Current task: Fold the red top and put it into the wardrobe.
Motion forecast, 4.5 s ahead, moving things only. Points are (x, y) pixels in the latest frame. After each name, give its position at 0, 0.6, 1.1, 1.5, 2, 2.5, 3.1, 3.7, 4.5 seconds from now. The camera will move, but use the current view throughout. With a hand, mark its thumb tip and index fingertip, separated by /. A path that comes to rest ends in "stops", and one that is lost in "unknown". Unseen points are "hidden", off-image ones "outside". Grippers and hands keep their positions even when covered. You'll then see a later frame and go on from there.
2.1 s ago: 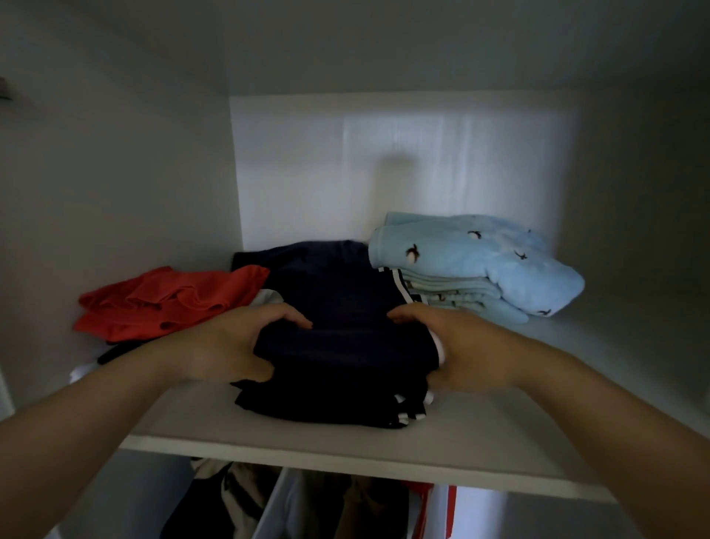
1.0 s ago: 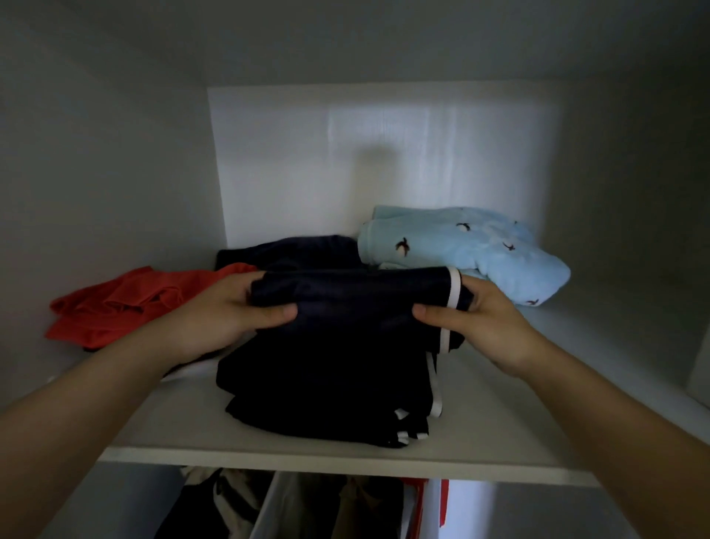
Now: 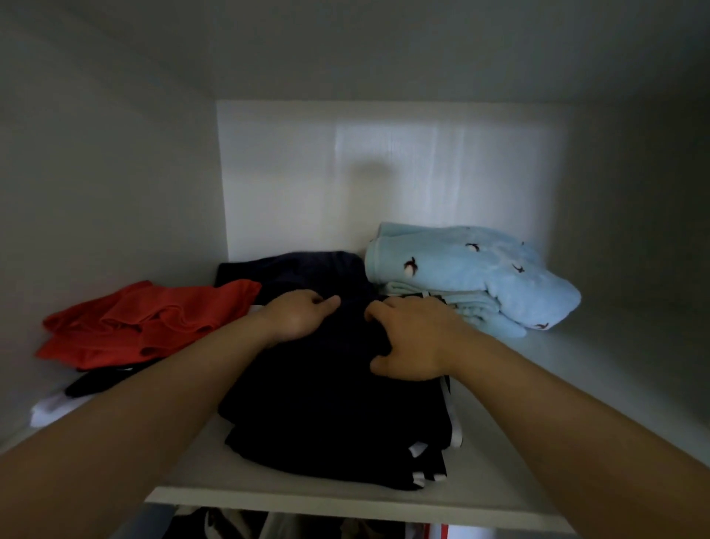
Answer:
navy garment with white trim: (355, 333) (361, 328) (581, 304) (654, 394) (658, 399) stops
black garment with white trim: (338, 428) (338, 428) (338, 428) (338, 428) (338, 428) (372, 384) (396, 372) (394, 391) (417, 386)
left hand: (342, 295)/(329, 314) (334, 344)/(341, 309) (512, 307)/(525, 270) (542, 375)/(570, 355) (377, 317)/(393, 318) (322, 355)/(320, 344) (339, 359)/(347, 345) (333, 374)/(358, 326) (395, 433)/(398, 360)
right hand: (365, 361)/(367, 317) (386, 335)/(368, 295) (598, 323)/(574, 278) (590, 409)/(603, 394) (450, 335)/(465, 353) (413, 343)/(415, 351) (448, 360)/(438, 347) (447, 378)/(454, 334) (453, 349)/(457, 355)

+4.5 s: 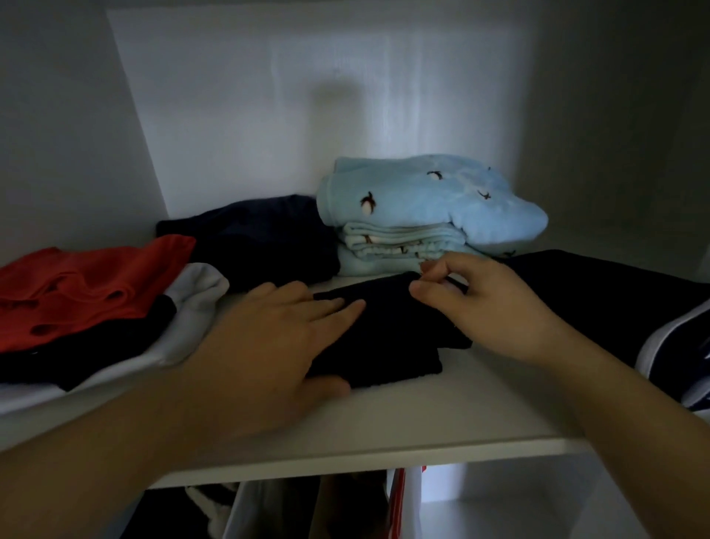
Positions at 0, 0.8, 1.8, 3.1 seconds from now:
navy garment with white trim: (621, 311) (621, 311) (428, 342) (349, 310)
black garment with white trim: (372, 331) (363, 318) (280, 335) (235, 331)
left hand: (353, 383)/(353, 305) (346, 334)/(375, 269) (319, 277)/(299, 305) (334, 230)/(324, 221)
right hand: (411, 285)/(417, 292) (402, 385)/(393, 297) (392, 283)/(428, 319) (407, 231)/(428, 263)

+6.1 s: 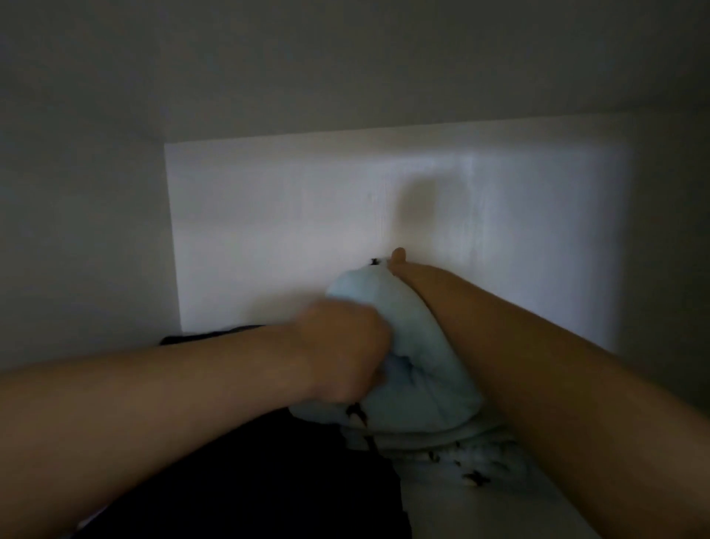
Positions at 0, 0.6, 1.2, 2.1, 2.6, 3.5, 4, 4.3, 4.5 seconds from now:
light blue patterned fleece top: (399, 350) (405, 335) (400, 253) (433, 301) (416, 319) (418, 335) (404, 347) stops
left hand: (386, 367)/(365, 360) (360, 431)/(388, 292) (421, 256)/(435, 216) (425, 240)/(414, 239) (430, 235)/(392, 259) (404, 292)/(386, 271) unknown
right hand: (393, 254)/(404, 265) (442, 283)/(452, 299) (514, 204)/(468, 228) (495, 269)/(472, 288) (488, 235)/(487, 224) (459, 292)/(457, 270) unknown

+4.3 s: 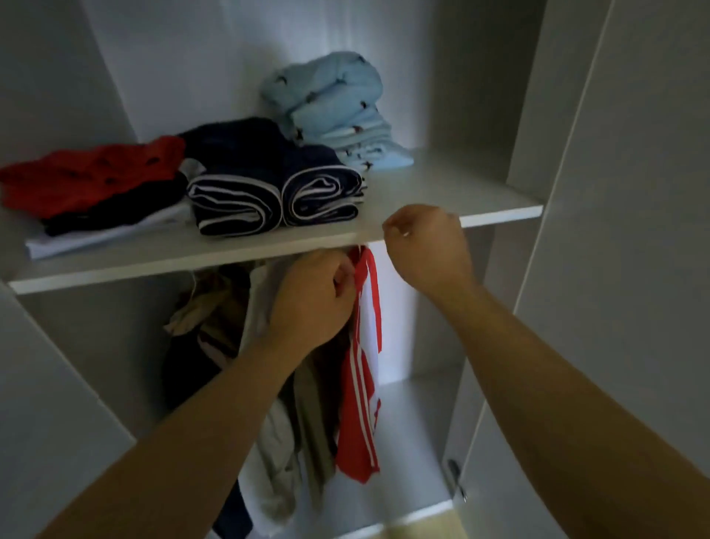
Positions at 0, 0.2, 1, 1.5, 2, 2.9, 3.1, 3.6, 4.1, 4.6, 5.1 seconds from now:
red and white jacket on a hanger: (361, 361) (361, 361) (381, 327) (434, 320) (450, 325) (429, 316) stops
khaki jacket on a hanger: (318, 400) (318, 400) (363, 326) (402, 330) (410, 325) (378, 323) (376, 322) (379, 330) (381, 352) (370, 334) (370, 334)
off-white top on a hanger: (268, 411) (268, 411) (268, 411) (268, 411) (268, 411) (356, 331) (357, 331) (355, 344) (317, 382) (244, 420) (244, 420)
white wardrobe door with black knob: (44, 428) (44, 428) (44, 428) (44, 428) (44, 428) (44, 428) (44, 428) (44, 428) (44, 428) (44, 428) outside
left hand: (348, 276)/(352, 276) (323, 346)/(320, 340) (337, 341)/(325, 320) (400, 329)/(386, 313) (411, 324)/(393, 313) (299, 352)/(289, 335) (322, 345)/(306, 327) (325, 345)/(307, 317) (298, 386)/(283, 369) outside/(106, 526) outside
right hand: (396, 228)/(384, 231) (383, 319)/(384, 325) (392, 327)/(393, 324) (456, 312)/(455, 309) (462, 316)/(473, 292) (366, 325)/(375, 329) (374, 329)/(377, 331) (388, 325)/(387, 325) (382, 360)/(388, 355) (226, 458)/(241, 477) outside

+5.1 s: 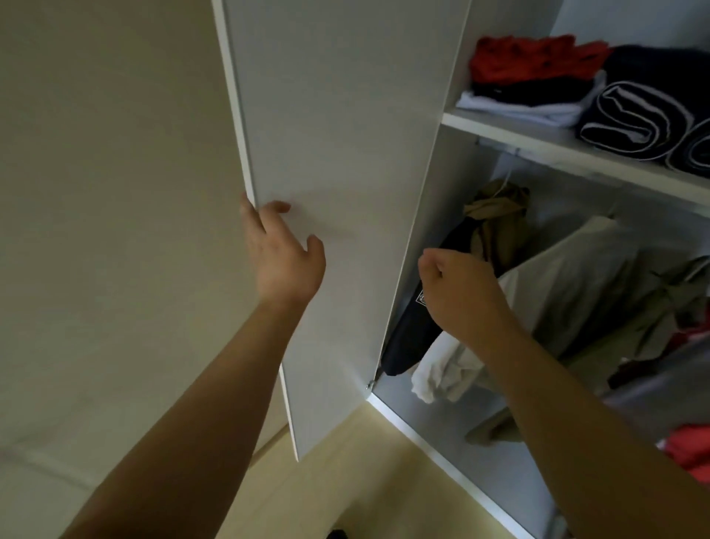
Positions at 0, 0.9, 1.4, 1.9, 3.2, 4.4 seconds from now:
white wardrobe door with black knob: (333, 194) (524, 213) (528, 178) (567, 200) stops
left hand: (311, 242)/(288, 215) (560, 277)/(589, 227) (566, 262)/(613, 216) outside outside (598, 255)/(676, 216)
right hand: (429, 252)/(434, 281) (619, 305)/(600, 289) (681, 315)/(654, 322) outside outside (623, 329)/(636, 287)

